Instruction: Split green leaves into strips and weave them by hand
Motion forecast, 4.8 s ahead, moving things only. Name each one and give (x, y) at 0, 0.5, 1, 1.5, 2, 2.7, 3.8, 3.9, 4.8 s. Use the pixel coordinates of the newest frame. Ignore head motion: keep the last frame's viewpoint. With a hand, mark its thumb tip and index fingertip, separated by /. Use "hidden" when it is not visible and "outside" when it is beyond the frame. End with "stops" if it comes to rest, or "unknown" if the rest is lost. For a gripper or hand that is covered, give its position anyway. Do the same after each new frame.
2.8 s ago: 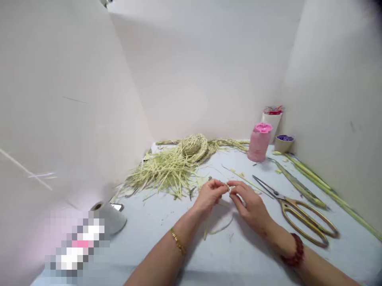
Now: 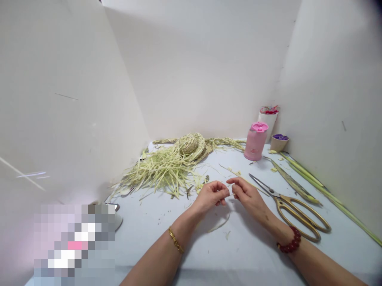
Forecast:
thin pale green leaf strip: (229, 189) (230, 190) (227, 190) (228, 189) (228, 192) (228, 190) (226, 193) (229, 190) (214, 184)
left hand: (233, 192)/(227, 193) (235, 191)/(228, 192) (227, 190)/(221, 190) (229, 191)/(224, 187) (224, 194)/(227, 195) (224, 192)/(226, 194) (223, 186)/(223, 186) (226, 189)/(226, 190) (211, 180)/(213, 185)
right hand: (233, 186)/(227, 185) (232, 189)/(233, 194) (230, 193)/(230, 198) (231, 191)/(233, 195) (231, 192)/(233, 197) (231, 192)/(231, 196) (232, 197)/(232, 200) (233, 196)/(232, 200) (251, 173)/(254, 184)

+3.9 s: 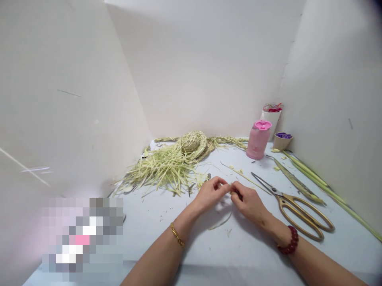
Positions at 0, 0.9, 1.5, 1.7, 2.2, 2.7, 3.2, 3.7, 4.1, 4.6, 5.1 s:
thin pale green leaf strip: (230, 188) (215, 182) (192, 173) (192, 176) (193, 183) (193, 191) stops
long tapered pale green leaf: (244, 176) (244, 176) (244, 176) (240, 179) (228, 180) (225, 191) (226, 193) (230, 188) (230, 186) stops
left hand: (227, 187)/(227, 188) (213, 178)/(215, 183) (195, 163)/(197, 164) (188, 164)/(183, 154) (225, 182)/(226, 184) (227, 187)/(224, 191) (227, 187)/(225, 190) (233, 192)/(228, 197) (229, 194)/(227, 194) (229, 196)/(228, 198) (233, 192)/(226, 192)
right hand: (234, 194)/(233, 198) (253, 171)/(256, 183) (252, 182)/(251, 183) (254, 182)/(252, 187) (234, 184)/(234, 188) (227, 190)/(232, 199) (227, 198)/(232, 203) (231, 188)/(236, 196) (231, 191)/(234, 195) (232, 194)/(234, 198) (230, 191)/(234, 196)

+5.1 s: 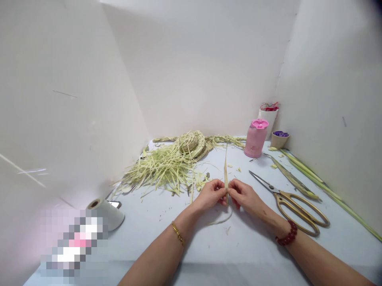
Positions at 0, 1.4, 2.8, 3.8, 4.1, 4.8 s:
long tapered pale green leaf: (226, 184) (230, 186) (228, 178) (234, 184) stops
left hand: (232, 190)/(225, 191) (231, 192)/(227, 192) (226, 191)/(223, 187) (231, 204)/(229, 193) (230, 206)/(229, 197) (235, 193)/(228, 194)
right hand: (228, 189)/(232, 195) (231, 189)/(232, 191) (237, 175)/(237, 180) (232, 180)/(239, 189) (231, 182)/(235, 190) (230, 182)/(233, 189)

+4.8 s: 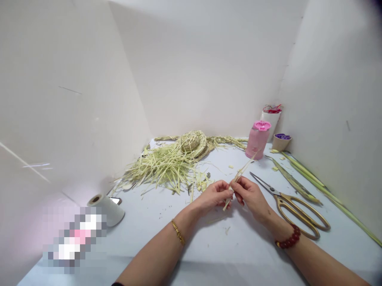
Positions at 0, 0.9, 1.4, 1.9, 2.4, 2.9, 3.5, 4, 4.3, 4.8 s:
long tapered pale green leaf: (233, 184) (239, 186) (232, 186) (244, 181) (225, 197) (222, 204) (218, 217) (218, 219) (218, 220) (227, 207)
left hand: (236, 193)/(229, 194) (238, 209)/(233, 205) (235, 203)/(228, 201) (237, 218)/(233, 215) (215, 169)/(220, 170) (214, 171)/(213, 176) (239, 195)/(234, 200) (241, 193)/(236, 201) (238, 191)/(235, 199) (238, 186)/(235, 194)
right hand: (231, 182)/(234, 190) (237, 182)/(242, 191) (230, 188)/(235, 196) (238, 177)/(243, 186) (225, 205)/(235, 209) (226, 213)/(234, 218) (233, 179)/(230, 185) (237, 175)/(244, 186) (253, 166)/(257, 182) (231, 182)/(234, 188)

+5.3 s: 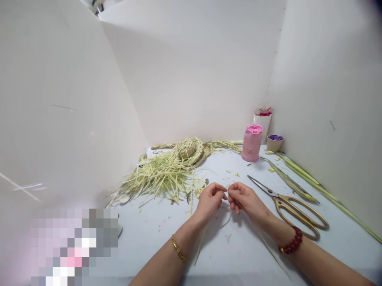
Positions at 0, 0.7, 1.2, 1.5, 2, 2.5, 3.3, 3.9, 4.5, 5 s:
left hand: (224, 195)/(226, 191) (230, 192)/(227, 200) (228, 194)/(226, 201) (229, 193)/(226, 196) (226, 193)/(227, 194) (230, 196)/(229, 199) (229, 191)/(221, 191) (234, 200)/(228, 200) (232, 193)/(225, 195) (228, 192)/(219, 194)
right hand: (227, 190)/(230, 193) (227, 191)/(230, 194) (231, 192)/(231, 197) (230, 195)/(225, 199) (233, 185)/(233, 193) (228, 193)/(238, 199) (229, 189)/(233, 194) (230, 191)/(230, 198) stops

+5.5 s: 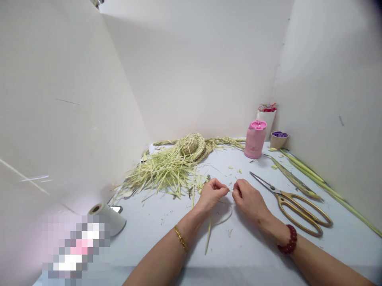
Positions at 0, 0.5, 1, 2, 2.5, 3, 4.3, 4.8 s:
long tapered pale green leaf: (231, 191) (229, 193) (229, 190) (228, 191) (230, 195) (230, 194) (230, 200) (231, 198)
left hand: (228, 191)/(222, 190) (230, 194)/(223, 192) (227, 192)/(228, 187) (226, 193)/(225, 193) (227, 199)/(226, 197) (229, 195)/(225, 194) (232, 202)/(229, 207) (229, 196)/(229, 201)
right hand: (238, 190)/(238, 193) (228, 192)/(230, 195) (231, 191)/(233, 196) (230, 191)/(230, 194) (234, 194)/(234, 194) (233, 194)/(234, 196) (231, 202)/(234, 204) (234, 195)/(238, 200)

